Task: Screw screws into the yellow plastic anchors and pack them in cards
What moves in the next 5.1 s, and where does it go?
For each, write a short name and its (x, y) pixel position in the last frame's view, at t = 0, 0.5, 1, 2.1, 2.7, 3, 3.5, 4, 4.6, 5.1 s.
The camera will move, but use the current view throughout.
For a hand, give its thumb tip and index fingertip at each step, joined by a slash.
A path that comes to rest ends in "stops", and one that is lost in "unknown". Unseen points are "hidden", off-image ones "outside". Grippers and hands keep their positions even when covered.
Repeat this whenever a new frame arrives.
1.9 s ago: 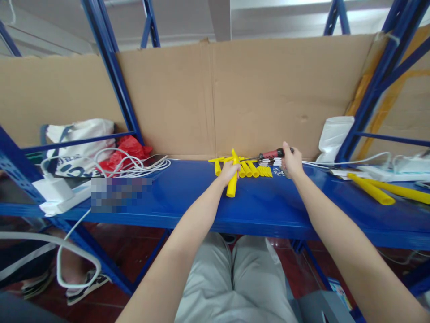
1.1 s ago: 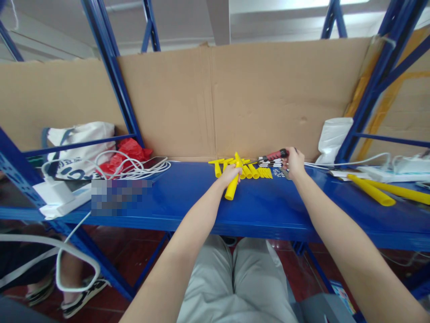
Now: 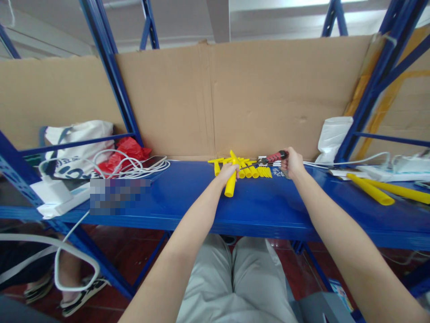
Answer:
yellow plastic scraper: (232, 177) (233, 176) (233, 175) (238, 177) (239, 177) (239, 177) (240, 176) (246, 175) (270, 172) (273, 173)
red and black screwdriver: (272, 159) (273, 159) (273, 158) (249, 181) stops
left hand: (238, 172)/(239, 169) (239, 169)/(238, 167) (238, 169)/(238, 167) (244, 170)/(246, 169) (247, 170)/(248, 169) (248, 170)/(249, 168) (246, 171)/(246, 171) (254, 170)/(254, 170) (277, 167)/(279, 165) (278, 167)/(282, 165)

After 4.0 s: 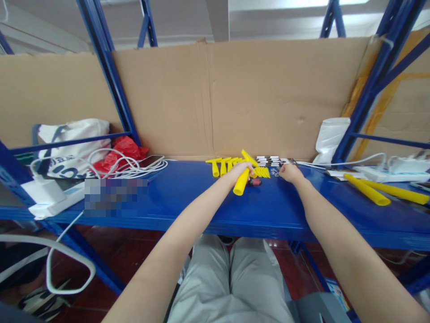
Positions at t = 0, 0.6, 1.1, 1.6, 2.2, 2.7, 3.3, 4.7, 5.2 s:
yellow plastic scraper: (244, 175) (269, 172) (271, 173) (246, 168) (230, 172) (230, 174) (231, 178) (236, 181) (236, 180)
red and black screwdriver: (251, 181) (251, 181) (251, 181) (251, 181) (244, 180) (247, 168) (272, 154) stops
left hand: (252, 170)/(252, 170) (275, 167)/(277, 165) (277, 167)/(280, 165) (253, 163)/(254, 159) (236, 165)/(229, 155) (236, 165)/(228, 156) (236, 168)/(230, 160) (247, 172)/(239, 163) (245, 171)/(238, 163)
right hand: (281, 173)/(279, 175) (282, 168)/(280, 168) (284, 166)/(282, 166) (275, 164)/(273, 166) (253, 186)/(259, 187) (256, 160)/(262, 164) (287, 140)/(290, 149) stops

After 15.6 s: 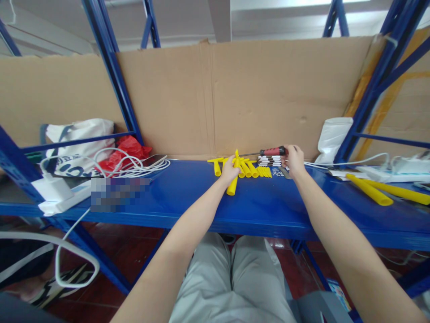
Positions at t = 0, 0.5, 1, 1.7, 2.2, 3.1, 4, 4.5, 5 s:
yellow plastic scraper: (234, 176) (234, 176) (234, 176) (234, 176) (233, 175) (234, 175) (240, 177) (244, 179) (244, 178)
red and black screwdriver: (271, 152) (271, 152) (271, 152) (271, 152) (269, 152) (267, 164) (249, 180) stops
left hand: (240, 171)/(237, 155) (239, 172)/(237, 155) (240, 171)/(237, 155) (240, 171)/(236, 155) (239, 170)/(236, 155) (239, 170)/(237, 154) (248, 173)/(247, 157) (252, 177)/(256, 161) (252, 177)/(257, 159)
right hand: (283, 141)/(286, 148) (283, 141)/(286, 148) (284, 141)/(286, 148) (282, 141)/(285, 148) (282, 143)/(285, 148) (277, 150)/(280, 154) (256, 167)/(260, 168) (254, 162)/(258, 162) (257, 162)/(259, 162)

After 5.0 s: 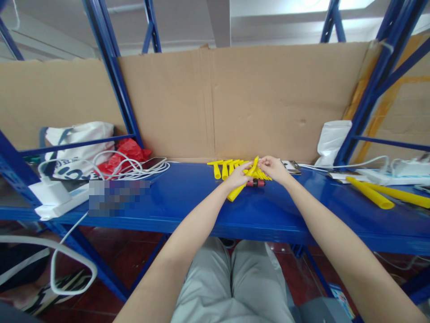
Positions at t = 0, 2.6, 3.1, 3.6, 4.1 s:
yellow plastic scraper: (244, 181) (271, 170) (245, 173) stops
left hand: (252, 180)/(257, 162) (277, 165)/(281, 156) (253, 170)/(257, 157) stops
right hand: (257, 165)/(259, 165) (286, 159)/(293, 162) (269, 165)/(275, 165) (269, 160)/(275, 161) (268, 160)/(275, 161)

